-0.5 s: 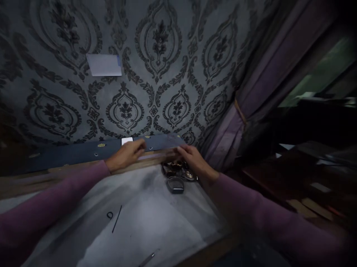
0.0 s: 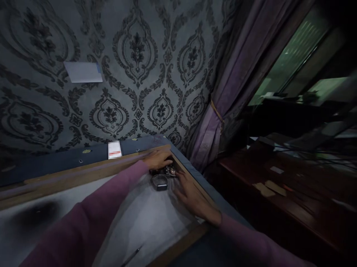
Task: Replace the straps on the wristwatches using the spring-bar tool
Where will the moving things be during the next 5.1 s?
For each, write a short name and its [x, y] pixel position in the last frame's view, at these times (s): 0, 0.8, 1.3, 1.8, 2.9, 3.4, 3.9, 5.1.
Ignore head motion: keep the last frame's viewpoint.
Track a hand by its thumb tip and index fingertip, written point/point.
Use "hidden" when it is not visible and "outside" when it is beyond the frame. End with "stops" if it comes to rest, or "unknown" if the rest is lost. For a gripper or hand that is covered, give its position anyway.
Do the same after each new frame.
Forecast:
bunch of wristwatches: [162, 177] [161, 180] [155, 180] [120, 186] hidden outside stops
metal spring-bar tool: [133, 255] [133, 255] [133, 255] [133, 255] [133, 255] [133, 255] [133, 255] [133, 214]
left hand: [172, 161]/[174, 159] [169, 176]/[169, 168] [146, 190]/[159, 172] [112, 196]/[121, 179] unknown
right hand: [173, 187]/[172, 172] [163, 195]/[166, 166] [158, 190]/[156, 170] [127, 193]/[120, 179] [64, 199]/[44, 199] [155, 225]/[149, 226] [133, 251]/[130, 255] [136, 211]/[141, 217]

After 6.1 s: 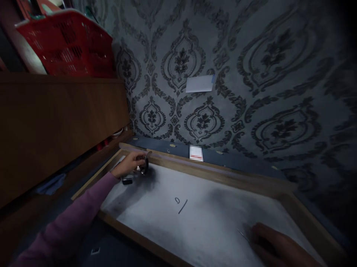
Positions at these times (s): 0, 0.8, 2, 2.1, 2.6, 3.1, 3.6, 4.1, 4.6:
white-faced watch with black strap: [143, 166] [167, 185] [163, 183] [163, 183] [167, 185] [169, 188] [169, 187] [168, 184] [178, 190]
black strap half with buckle: hidden hidden [172, 184] [172, 186] [173, 197] [177, 203] [176, 199] [177, 196] [190, 190]
left hand: [147, 161]/[146, 163] [168, 183]/[171, 181] [159, 181]/[158, 177] [161, 179]/[159, 176] [163, 173]/[161, 172] [169, 188]/[170, 185] [169, 185]/[166, 184] [169, 184]/[166, 182] [169, 184]/[170, 186]

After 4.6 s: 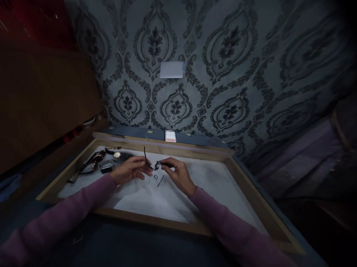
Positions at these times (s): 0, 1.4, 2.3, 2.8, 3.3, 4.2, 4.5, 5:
white-faced watch with black strap: [156, 166] [157, 172] [157, 170] [158, 172] [159, 175] [157, 177] [159, 177] [158, 174]
black strap half with buckle: [166, 165] [166, 173] [166, 174] [166, 174] [165, 176] hidden hidden hidden
left hand: [148, 162]/[149, 164] [156, 173]/[152, 169] [154, 169]/[151, 166] [157, 170]/[154, 168] [161, 177]/[160, 174] [163, 183]/[160, 177] [163, 180]/[160, 176] [160, 177]/[158, 173]
right hand: [161, 166]/[158, 164] [156, 179]/[157, 175] [162, 179]/[158, 171] [163, 177]/[161, 176] [159, 175]/[163, 180] [156, 179]/[160, 184] [158, 177]/[162, 183] [160, 176]/[161, 179]

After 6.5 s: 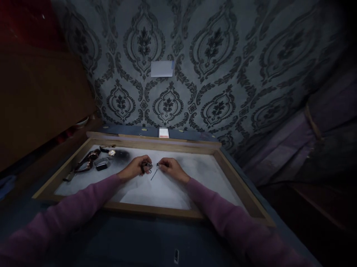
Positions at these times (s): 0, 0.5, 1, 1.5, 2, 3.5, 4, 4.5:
metal spring-bar tool: hidden hidden hidden hidden [196, 179] [200, 173] [204, 170] [208, 167]
black strap half with buckle: [160, 165] [163, 164] [169, 166] stops
left hand: [152, 168]/[151, 166] [144, 166]/[150, 167] [142, 165]/[147, 169] [158, 174]/[170, 175] [157, 186]/[171, 189] [143, 175]/[152, 166] [134, 191]/[145, 169] [158, 182]/[167, 168]
right hand: [156, 165]/[158, 168] [163, 165]/[160, 165] [172, 159]/[169, 159] [195, 180]/[195, 180] [198, 180]/[198, 182] [199, 172]/[198, 168] unknown

